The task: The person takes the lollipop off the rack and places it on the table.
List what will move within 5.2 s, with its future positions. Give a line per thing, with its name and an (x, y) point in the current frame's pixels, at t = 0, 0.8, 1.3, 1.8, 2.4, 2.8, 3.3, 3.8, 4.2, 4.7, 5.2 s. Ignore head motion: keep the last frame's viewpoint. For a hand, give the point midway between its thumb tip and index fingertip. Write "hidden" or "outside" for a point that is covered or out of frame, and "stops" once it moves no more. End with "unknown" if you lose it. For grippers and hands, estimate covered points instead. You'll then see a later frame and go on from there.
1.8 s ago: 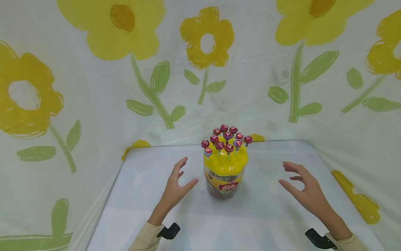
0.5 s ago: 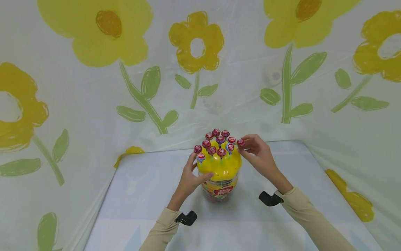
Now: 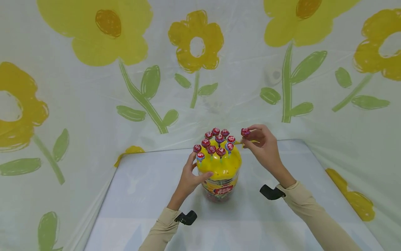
dark red wrapped lollipop: (245, 132) (252, 142) (250, 151) (246, 157) (245, 164) stops
right hand: (245, 136) (252, 145) (249, 153) (246, 159) (244, 167) (247, 164) (251, 154) (250, 144) (246, 141) (235, 142) (231, 142)

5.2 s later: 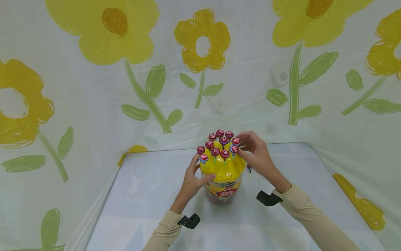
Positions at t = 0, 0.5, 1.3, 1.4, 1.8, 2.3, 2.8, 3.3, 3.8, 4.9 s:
blue and red wrapped lollipop: (236, 142) (240, 136) (252, 138) (252, 139) (255, 143) (257, 149) (259, 155) (258, 160) (256, 165) (256, 168)
right hand: (235, 144) (239, 138) (251, 141) (252, 142) (255, 145) (258, 151) (259, 157) (259, 162) (257, 168) (263, 160)

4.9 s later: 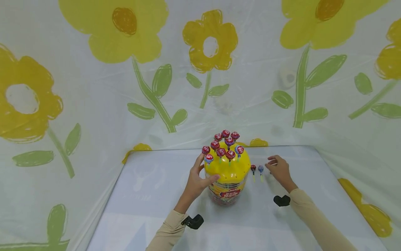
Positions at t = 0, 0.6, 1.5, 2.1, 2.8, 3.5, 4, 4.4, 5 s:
blue and pink wrapped lollipop: (239, 150) (239, 150) (239, 150) (240, 150) (243, 147) (255, 143) (262, 145) (265, 147) (269, 151)
right hand: (267, 162) (268, 151) (251, 151) (239, 152) (242, 149) (254, 146) (260, 146) (264, 148) (269, 154)

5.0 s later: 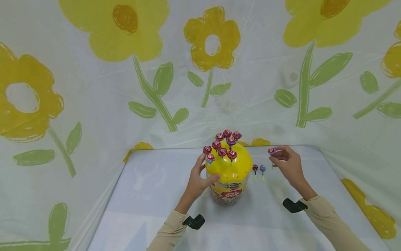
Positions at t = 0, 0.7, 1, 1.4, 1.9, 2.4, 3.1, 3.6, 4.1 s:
blue and pink wrapped lollipop: (271, 151) (273, 159) (273, 163) (272, 167) stops
right hand: (271, 154) (273, 160) (273, 164) (272, 170) (272, 172) (276, 165) (267, 148) (259, 142) (247, 139)

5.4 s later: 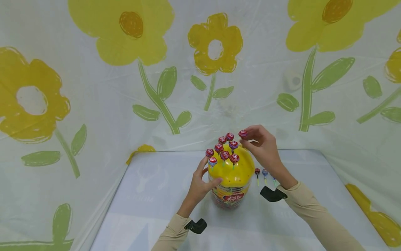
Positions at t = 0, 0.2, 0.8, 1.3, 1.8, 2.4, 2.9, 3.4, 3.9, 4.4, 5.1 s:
dark red wrapped lollipop: (242, 134) (245, 134) (258, 139) (266, 146) (272, 152) (278, 159) (281, 164) (283, 170) (281, 173) stops
right hand: (242, 137) (245, 137) (257, 142) (266, 149) (272, 154) (279, 161) (282, 166) (284, 174) (283, 177) (287, 171) (283, 155)

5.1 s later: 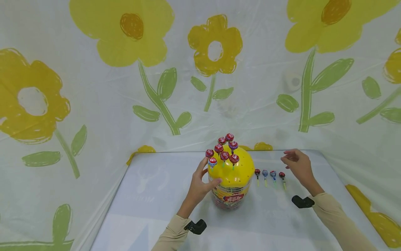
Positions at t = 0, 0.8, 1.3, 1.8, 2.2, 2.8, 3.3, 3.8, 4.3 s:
purple and red wrapped lollipop: (233, 146) (233, 146) (233, 146) (233, 146) (234, 146) (245, 138) (262, 142) (277, 150) (284, 158)
right hand: (283, 156) (268, 148) (256, 149) (238, 149) (233, 148) (244, 141) (262, 145) (276, 152) (285, 160)

